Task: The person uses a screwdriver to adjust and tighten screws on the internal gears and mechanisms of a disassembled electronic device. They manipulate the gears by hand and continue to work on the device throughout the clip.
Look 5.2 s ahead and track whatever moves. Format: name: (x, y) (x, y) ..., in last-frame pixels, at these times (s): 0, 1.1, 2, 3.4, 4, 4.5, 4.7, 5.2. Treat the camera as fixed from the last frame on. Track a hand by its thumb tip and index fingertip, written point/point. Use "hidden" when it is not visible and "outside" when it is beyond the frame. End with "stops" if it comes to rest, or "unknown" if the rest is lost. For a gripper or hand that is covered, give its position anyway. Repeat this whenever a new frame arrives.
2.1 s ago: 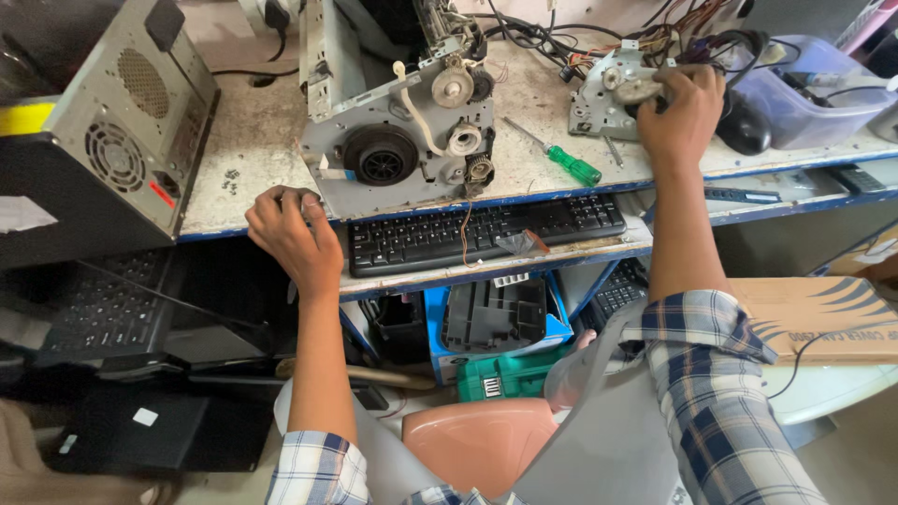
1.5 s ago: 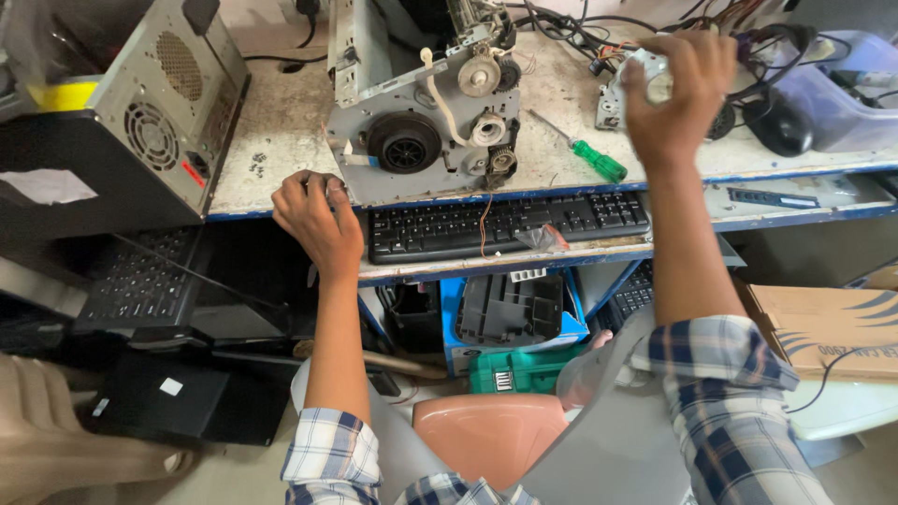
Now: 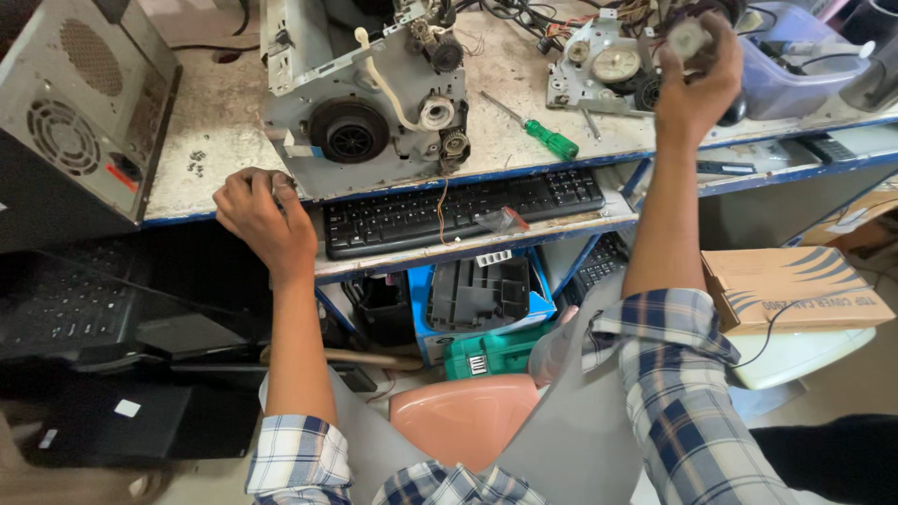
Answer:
beige plastic gear: (688, 41) hidden hidden (632, 51) stops
black plastic gear: (648, 93) (648, 97) (651, 39) (588, 43) stops
right hand: (664, 59)/(706, 15) (663, 82)/(676, 68) (658, 66)/(669, 27) (440, 133)/(429, 96) (446, 128)/(451, 88) (456, 145)/(475, 139) (449, 149)/(469, 142) (369, 192)/(343, 158)

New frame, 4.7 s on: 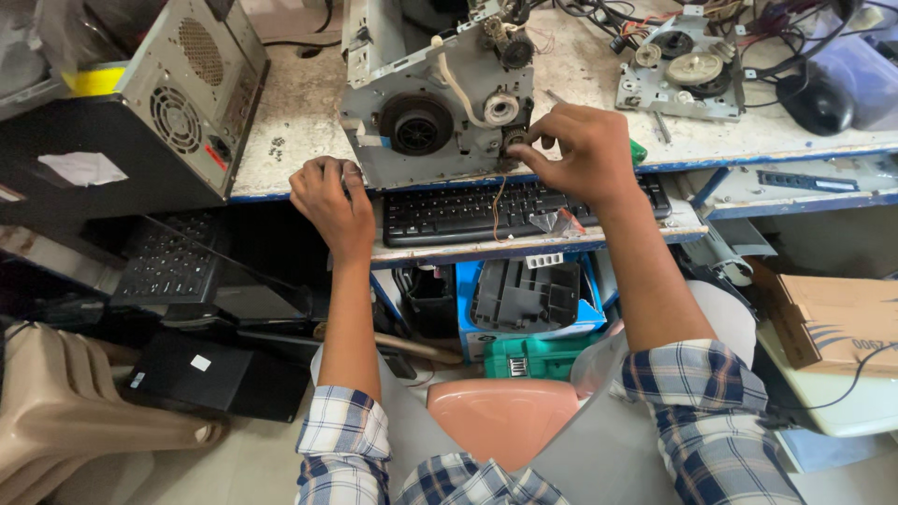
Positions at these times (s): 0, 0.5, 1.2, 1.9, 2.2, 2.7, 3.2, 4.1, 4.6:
left hand: (354, 167)/(350, 166) (355, 167)/(351, 171) (351, 165)/(350, 173) (350, 169)/(346, 171) (349, 168)/(348, 173) (350, 168)/(347, 174) (366, 175)/(368, 174) stops
right hand: (513, 150)/(533, 144) (433, 188)/(412, 154) (437, 192)/(413, 160) (436, 189)/(406, 164) (438, 189)/(409, 158) (452, 199)/(416, 156) (446, 196)/(413, 159) (502, 128)/(499, 77) (503, 136)/(514, 56)

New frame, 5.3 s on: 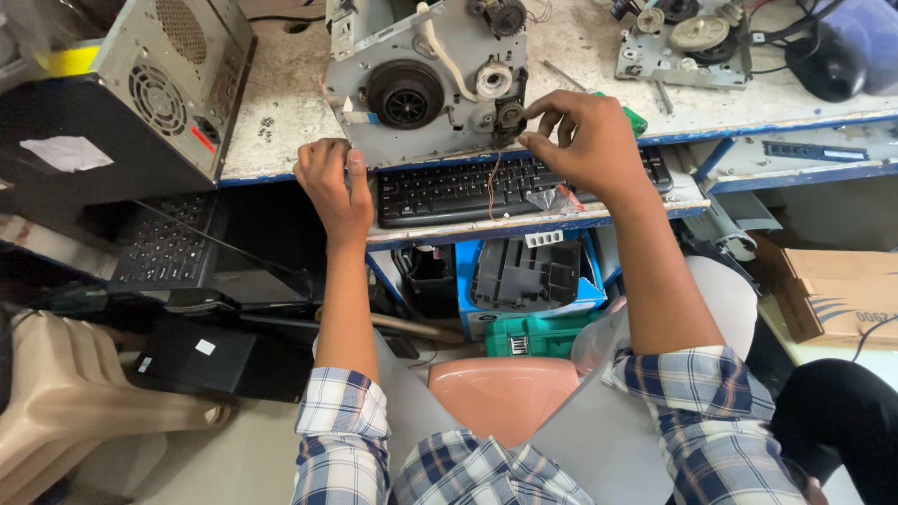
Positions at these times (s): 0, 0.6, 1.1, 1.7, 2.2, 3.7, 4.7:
green-handled screwdriver: (624, 115) (624, 115) (624, 115) (624, 115) (624, 115) (633, 92) (607, 173)
thin orange wire: (492, 182) (510, 161) hidden hidden (549, 121) (586, 159) (586, 159)
right hand: (525, 141)/(534, 130) (503, 172)/(519, 170) (501, 153)/(503, 145) (504, 165)/(501, 157) (568, 122)/(574, 116) (619, 120)/(630, 109) (575, 187)/(587, 174)

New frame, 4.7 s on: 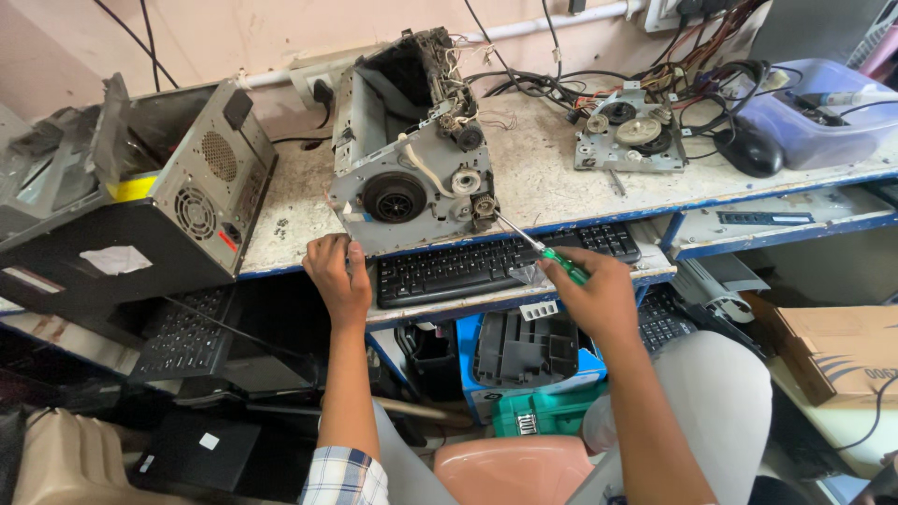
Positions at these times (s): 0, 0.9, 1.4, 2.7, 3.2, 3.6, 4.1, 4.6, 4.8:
grey metal printer chassis: (407, 151) (407, 151) (420, 154) (424, 146) stops
green-handled screwdriver: (547, 254) (524, 261) (524, 253) (553, 225) (555, 217) (551, 220) stops
left hand: (359, 244)/(356, 240) (358, 242)/(356, 241) (389, 248)/(380, 248) (411, 257)/(391, 236) (409, 256)/(387, 237) (407, 255)/(386, 237) (400, 237)/(378, 222) (456, 153)/(426, 130) (457, 154)/(425, 129)
right hand: (546, 264)/(557, 252) (520, 270)/(524, 243) (522, 260)/(522, 235) (548, 234)/(554, 217) (555, 227)/(557, 223) (545, 226)/(553, 216) stops

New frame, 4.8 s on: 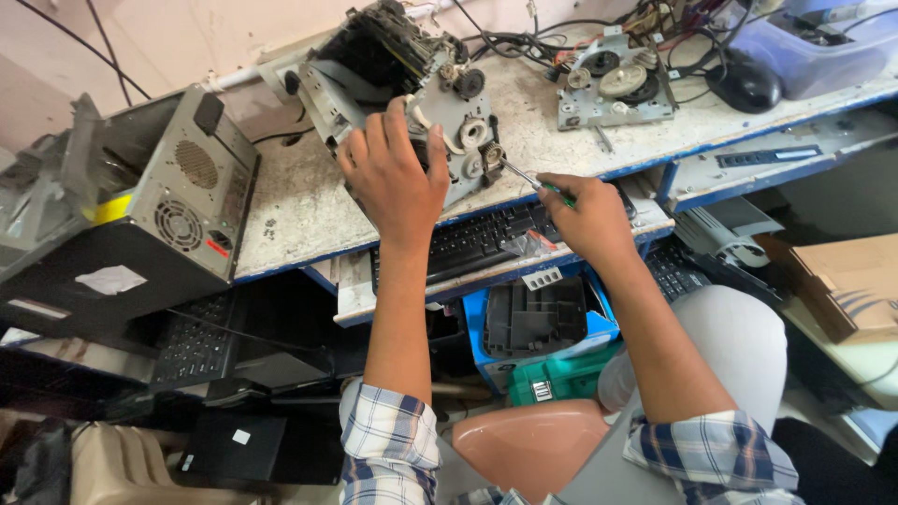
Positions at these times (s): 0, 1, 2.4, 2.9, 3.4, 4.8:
grey metal printer chassis: (400, 119) (398, 141) (395, 142) (400, 146) (388, 138) (390, 130)
green-handled screwdriver: (543, 188) (541, 193) (521, 200) (518, 190) (523, 201) (525, 199)
left hand: (435, 125)/(398, 103) (421, 123)/(389, 105) (426, 92)/(397, 79) (421, 94)/(404, 118) (422, 85)/(397, 109) (422, 88)/(403, 113)
right hand: (541, 193)/(543, 176) (534, 197)/(540, 183) (521, 203)/(515, 201) (522, 208)/(520, 186) (530, 191)/(515, 186) (519, 205)/(531, 205)

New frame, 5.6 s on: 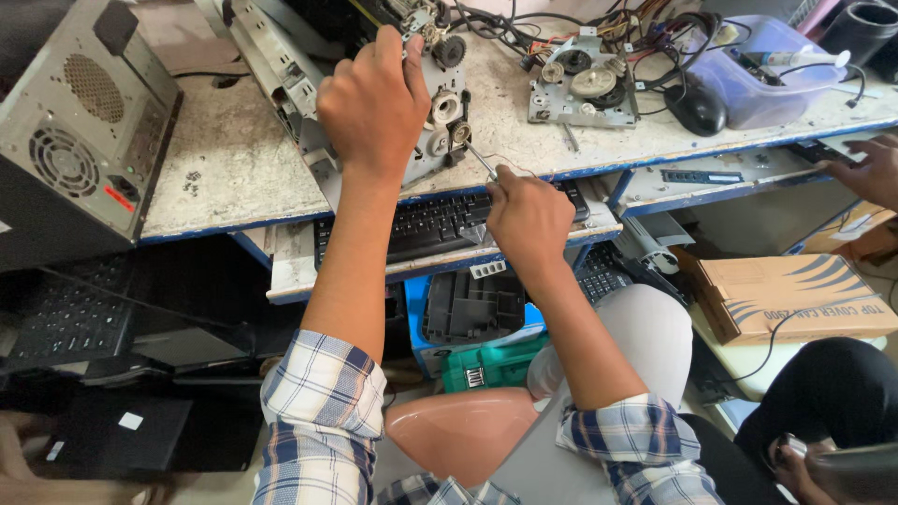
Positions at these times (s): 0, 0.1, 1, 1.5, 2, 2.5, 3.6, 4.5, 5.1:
grey metal printer chassis: (362, 84) (360, 89) (352, 91) (356, 92) (349, 95) (347, 95) (342, 91) stops
right hand: (493, 188)/(499, 173) (495, 188)/(495, 166) (495, 184)/(503, 165) (495, 183)/(504, 179) (498, 177)/(504, 190) (491, 184)/(505, 170) (502, 184)/(511, 188) (500, 180)/(518, 165) (503, 175)/(519, 160)

